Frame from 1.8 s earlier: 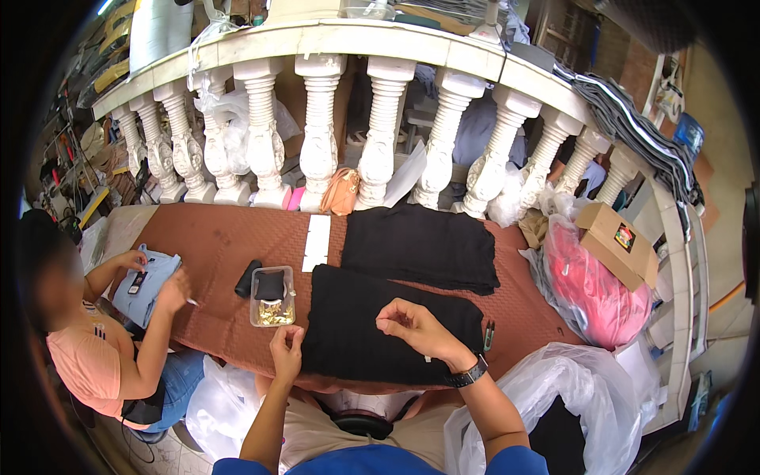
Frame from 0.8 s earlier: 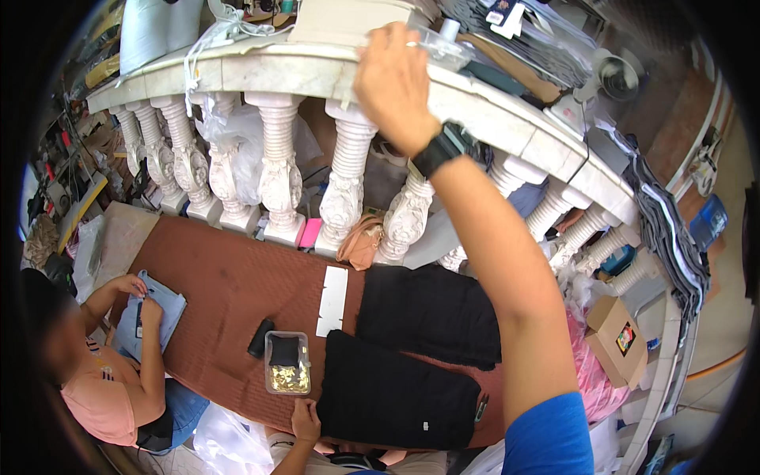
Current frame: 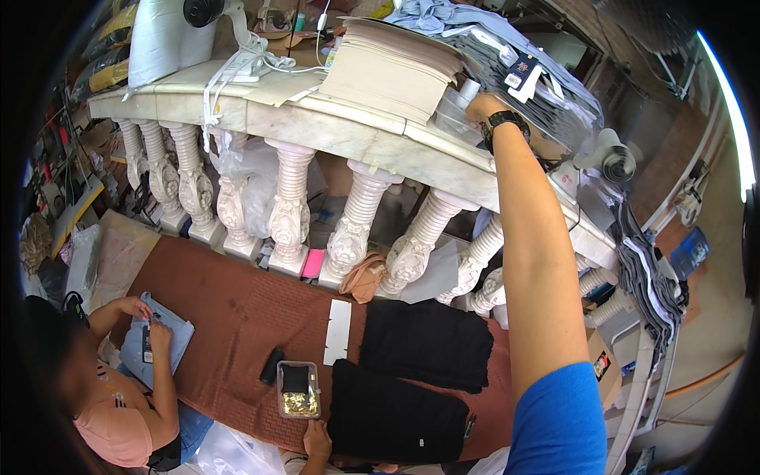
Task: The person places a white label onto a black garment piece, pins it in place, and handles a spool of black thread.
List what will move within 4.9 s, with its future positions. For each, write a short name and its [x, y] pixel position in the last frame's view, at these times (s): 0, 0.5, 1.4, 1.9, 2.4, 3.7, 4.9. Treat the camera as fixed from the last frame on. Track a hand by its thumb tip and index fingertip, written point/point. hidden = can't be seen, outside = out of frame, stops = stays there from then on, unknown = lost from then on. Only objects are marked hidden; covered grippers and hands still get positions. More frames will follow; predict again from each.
metal-framed eyeglasses: hidden [478, 109] [391, 451] [395, 461] outside hidden hidden
left hand: [326, 424]/[324, 423] [324, 426]/[321, 423] [378, 452]/[378, 451] [363, 454]/[364, 453] outside outside [303, 441]/[302, 439]
right hand: [473, 109]/[478, 109] [486, 120]/[497, 109] [399, 447]/[396, 442] [410, 449]/[411, 448] outside outside outside

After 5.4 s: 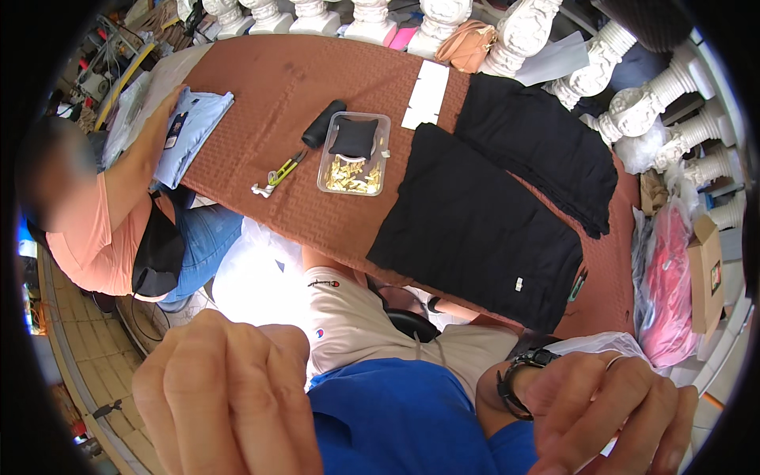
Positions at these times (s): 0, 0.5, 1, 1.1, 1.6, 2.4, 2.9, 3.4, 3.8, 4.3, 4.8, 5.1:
black thread spool: [323, 123] [323, 123] [327, 124] [326, 128] [316, 91] [521, 225] [532, 226] [539, 222] [535, 244] [563, 244] [541, 236] [538, 234]
sewing needle: hidden hidden hidden hidden hidden [508, 224] [510, 232] [474, 187] hidden hidden hidden hidden
left hand: outside [243, 206]/[236, 198] [304, 136]/[302, 138] [307, 140]/[304, 143] [292, 116]/[293, 118] [498, 227]/[492, 221] [504, 236]/[498, 236] [472, 198]/[478, 203] [429, 180]/[429, 178] [182, 212]/[191, 204] [307, 147]/[301, 146] [328, 119]/[324, 118]

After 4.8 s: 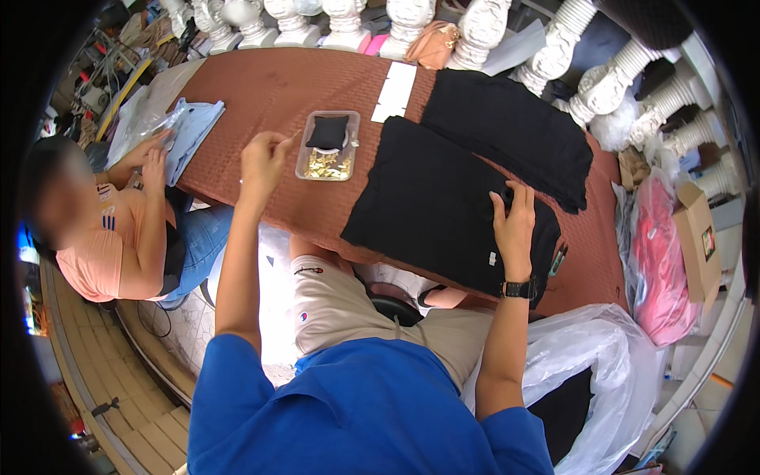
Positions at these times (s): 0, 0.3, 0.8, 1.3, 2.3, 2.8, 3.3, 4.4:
black thread spool: [503, 204] [501, 203] [500, 201] [506, 202] [487, 185] [467, 196] [465, 216] [432, 205]
left hand: [287, 142]/[283, 142] [307, 120]/[304, 120] [319, 122]/[314, 124] [315, 104]/[313, 106] [427, 171]/[423, 170] [430, 182]/[426, 181] [441, 195]/[437, 194] [406, 176]/[407, 182]
right hand: [498, 192]/[510, 183] [499, 194]/[510, 183] [498, 193]/[509, 183] [498, 198]/[514, 183] [505, 216]/[524, 188] [503, 192]/[505, 190] [497, 189]/[502, 210] [474, 196]/[462, 179]

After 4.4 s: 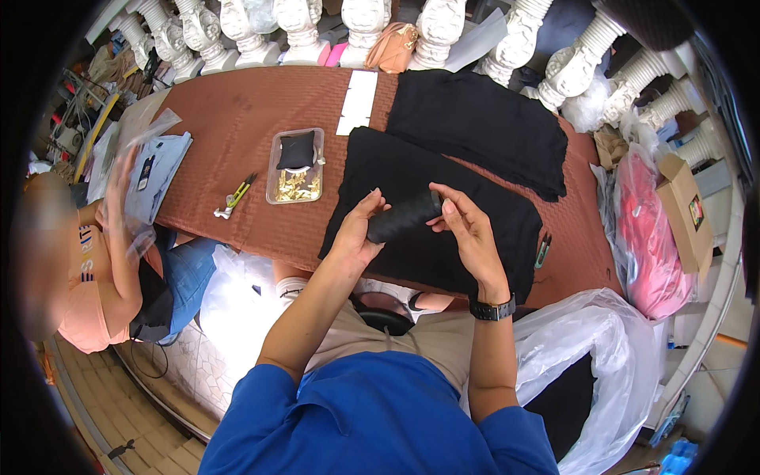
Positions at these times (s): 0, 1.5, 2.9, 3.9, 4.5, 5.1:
black thread spool: [404, 216] [449, 232] [440, 234] stops
left hand: [376, 189]/[378, 193] [420, 189]/[416, 193] [445, 193]/[443, 194] [416, 189]/[412, 190] [426, 163]/[422, 160] [462, 181]/[461, 172]
right hand: [445, 203]/[432, 186] [446, 242]/[452, 218] [450, 203]/[444, 202] [441, 208]/[441, 208] [483, 158]/[478, 159] [471, 190]/[466, 190]

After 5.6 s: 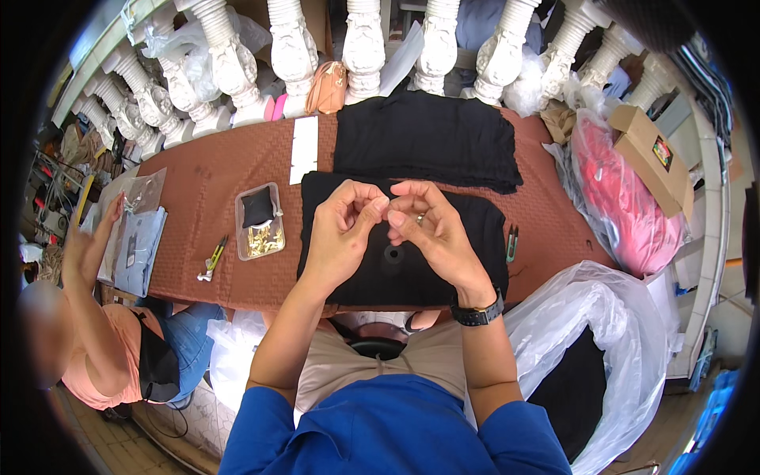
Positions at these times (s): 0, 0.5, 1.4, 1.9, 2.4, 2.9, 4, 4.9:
left hand: [386, 201]/[384, 205] [386, 197]/[382, 194] [391, 193]/[384, 190] [407, 205]/[403, 205] [411, 198]/[412, 193] [406, 196]/[407, 190] [413, 196]/[411, 194] [416, 196]/[415, 190]
right hand: [394, 214]/[392, 203] [401, 197]/[398, 198] [419, 190]/[416, 190] [419, 200]/[414, 198] [424, 193]/[421, 193] [416, 193]/[415, 189] [420, 195]/[419, 193] [428, 195]/[425, 191]

